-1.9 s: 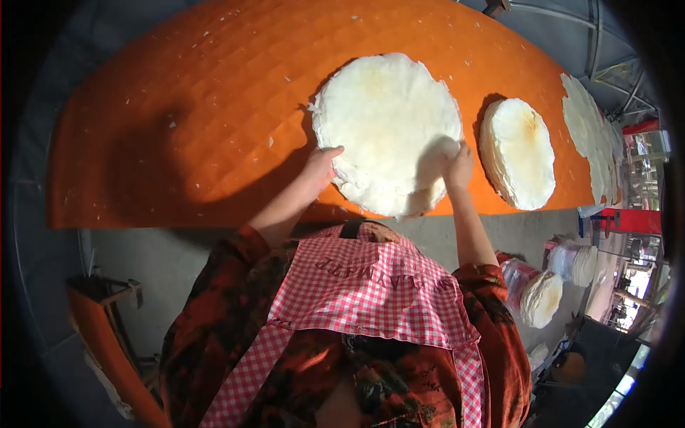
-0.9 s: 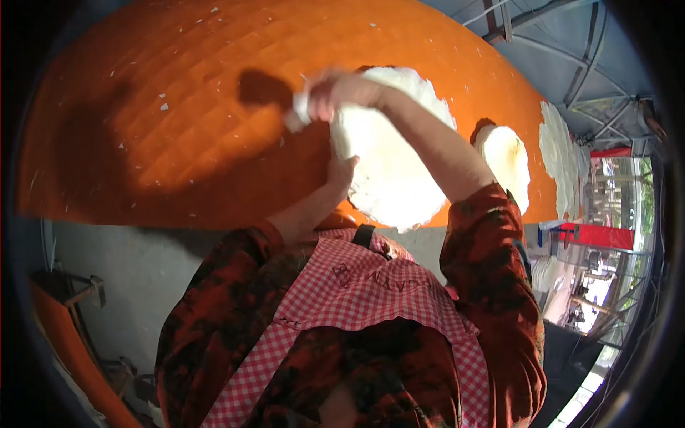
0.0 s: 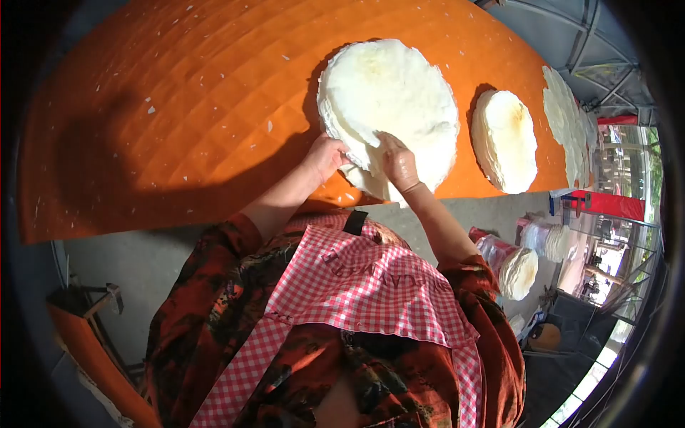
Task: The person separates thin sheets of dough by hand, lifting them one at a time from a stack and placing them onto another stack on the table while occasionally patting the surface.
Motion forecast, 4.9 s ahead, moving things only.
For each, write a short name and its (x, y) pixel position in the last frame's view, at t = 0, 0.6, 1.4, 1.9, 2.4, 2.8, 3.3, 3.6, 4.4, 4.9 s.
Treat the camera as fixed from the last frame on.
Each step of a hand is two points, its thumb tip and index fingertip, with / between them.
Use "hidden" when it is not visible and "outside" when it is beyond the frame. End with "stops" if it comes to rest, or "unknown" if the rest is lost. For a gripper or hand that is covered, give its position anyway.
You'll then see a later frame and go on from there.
stack of white dough sheets: (390, 116) (388, 115) (390, 113) (391, 113) (389, 114) (392, 115) (392, 115) (392, 120) (388, 125) (427, 117)
left hand: (348, 145)/(353, 128) (351, 133)/(351, 124) (335, 122)/(347, 121) (343, 119)/(345, 119) (346, 128)/(348, 117) (344, 130)/(347, 122) (360, 122)/(345, 107) (359, 150)/(358, 139) (337, 126)/(316, 113) (384, 102)/(377, 91)
right hand: (388, 150)/(379, 133) (357, 150)/(368, 128) (352, 148)/(361, 127) (364, 135)/(368, 125) (345, 138)/(356, 113) (373, 140)/(366, 124) (372, 181)/(374, 166) (445, 173)/(422, 162) (448, 157)/(430, 150) (486, 127)/(488, 111)

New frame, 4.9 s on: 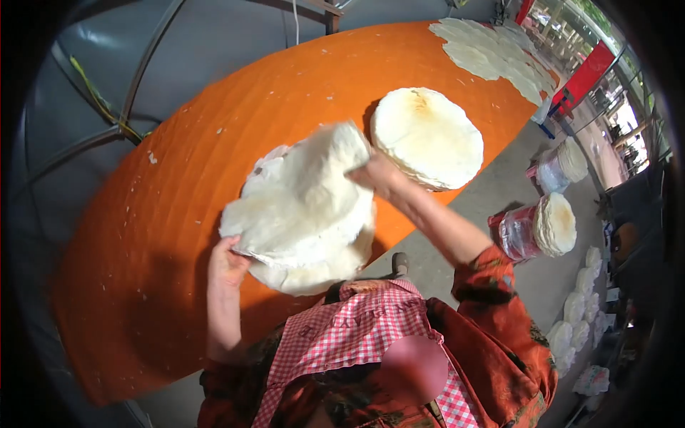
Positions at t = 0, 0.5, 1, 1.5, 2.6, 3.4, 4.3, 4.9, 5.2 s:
stack of white dough sheets: (303, 203) (463, 96) (444, 132) (442, 134) (426, 134) stops
left hand: (237, 237)/(240, 224) (435, 116)/(424, 102) (416, 140)/(406, 140) (412, 154)/(396, 157) (428, 108)/(428, 88) (431, 163)/(420, 136) (428, 166)/(416, 141) (425, 166)/(414, 143) (408, 156)/(400, 137)
right hand: (344, 174)/(341, 154) (505, 103)/(502, 87) (481, 134)/(476, 125) (483, 138)/(479, 136) (467, 114)/(468, 96) (408, 89)/(408, 77) (414, 74)/(416, 75) (470, 65)/(468, 69) (485, 137)/(488, 120)

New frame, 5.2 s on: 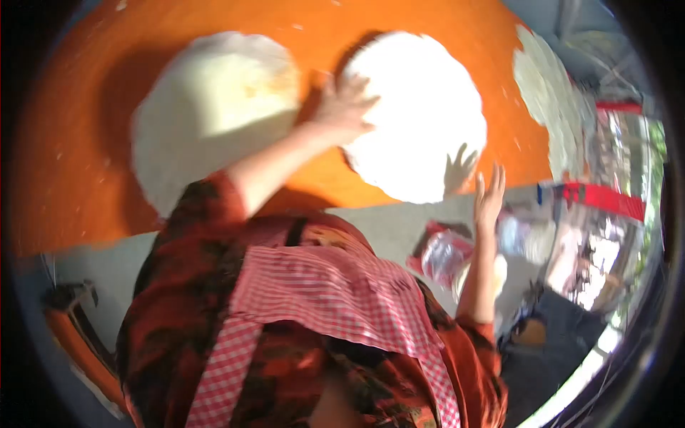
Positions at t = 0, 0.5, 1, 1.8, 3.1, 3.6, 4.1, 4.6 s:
stack of dough sheets with browned patches: (214, 116) (216, 129) (213, 126) (213, 138) (205, 135) (209, 135) (203, 135) (227, 130)
left hand: (369, 126)/(377, 98) (158, 169)/(145, 164) (145, 156)/(157, 156) (166, 180)/(170, 168) (139, 172)/(138, 172) (134, 167)/(141, 166) (131, 174)/(141, 160) (158, 167)/(162, 160)
right hand: (478, 176)/(499, 163) (331, 162)/(335, 149) (183, 152)/(186, 139) (158, 194)/(179, 160) (153, 188)/(151, 169) (160, 172)/(165, 166) (142, 182)/(152, 165) (226, 120)/(227, 118)

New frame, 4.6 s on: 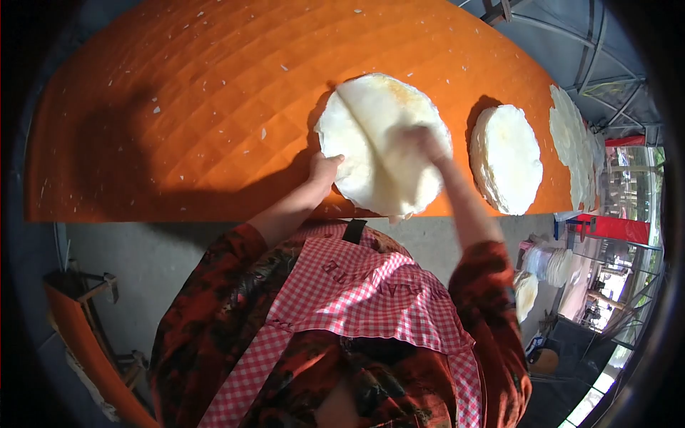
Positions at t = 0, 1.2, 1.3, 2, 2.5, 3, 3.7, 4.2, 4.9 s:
left hand: (342, 156)/(339, 151) (342, 154)/(340, 152) (340, 151)/(341, 150) (345, 172)/(347, 157) (351, 161)/(351, 156) (349, 160)/(348, 159) (348, 168)/(351, 166) (342, 165)/(348, 159) (321, 116)/(321, 114)
right hand: (410, 136)/(404, 135) (441, 108)/(441, 109) (490, 81)/(483, 78) (375, 175)/(373, 162) (353, 175)/(362, 160) (486, 113)/(490, 110) (372, 170)/(368, 155) (343, 178)/(352, 153) (354, 177)/(354, 158)

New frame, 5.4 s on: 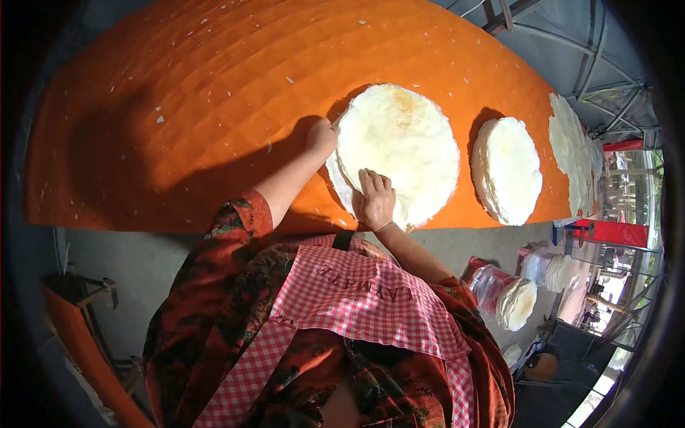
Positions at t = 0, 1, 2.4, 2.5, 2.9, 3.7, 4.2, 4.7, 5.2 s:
stack of dough sheets with browned patches: (394, 155) (395, 150) (387, 152) (383, 152) (374, 156) (383, 158) (386, 162) (394, 151) (372, 136)
left hand: (332, 128)/(328, 126) (338, 123)/(339, 123) (151, 229)/(154, 237) (181, 290)/(176, 294) (219, 270)/(233, 266) (333, 186)/(324, 183) (335, 186)/(336, 187) (338, 172)/(337, 171) (309, 159)/(315, 148)
right hand: (359, 192)/(363, 171) (354, 195)/(358, 168) (338, 174)/(339, 155) (335, 175)/(334, 155) (350, 176)/(342, 153) (400, 162)/(396, 158) (367, 180)/(368, 175) (377, 154)/(381, 151) (449, 127)/(439, 123)

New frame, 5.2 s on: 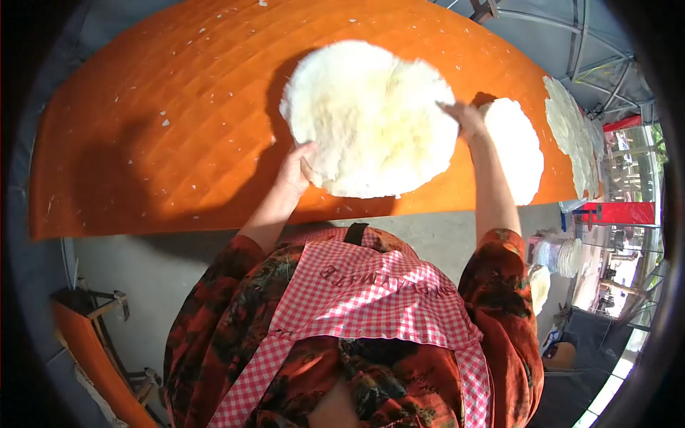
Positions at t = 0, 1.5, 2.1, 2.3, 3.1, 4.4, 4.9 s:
stack of dough sheets with browned patches: (369, 120) (349, 130) (350, 131) (349, 132) (357, 116) (364, 145) (372, 143)
left hand: (311, 145)/(316, 137) (316, 168)/(310, 150) (316, 166)/(312, 147) (308, 166)/(312, 148) (319, 167)/(312, 151) (304, 146)/(305, 145) (317, 148)/(315, 148)
right hand: (443, 105)/(434, 104) (339, 166)/(331, 156) (334, 192)/(332, 161) (341, 185)/(336, 160) (371, 137)/(362, 128) (410, 178)/(411, 169) (428, 157)/(428, 151)

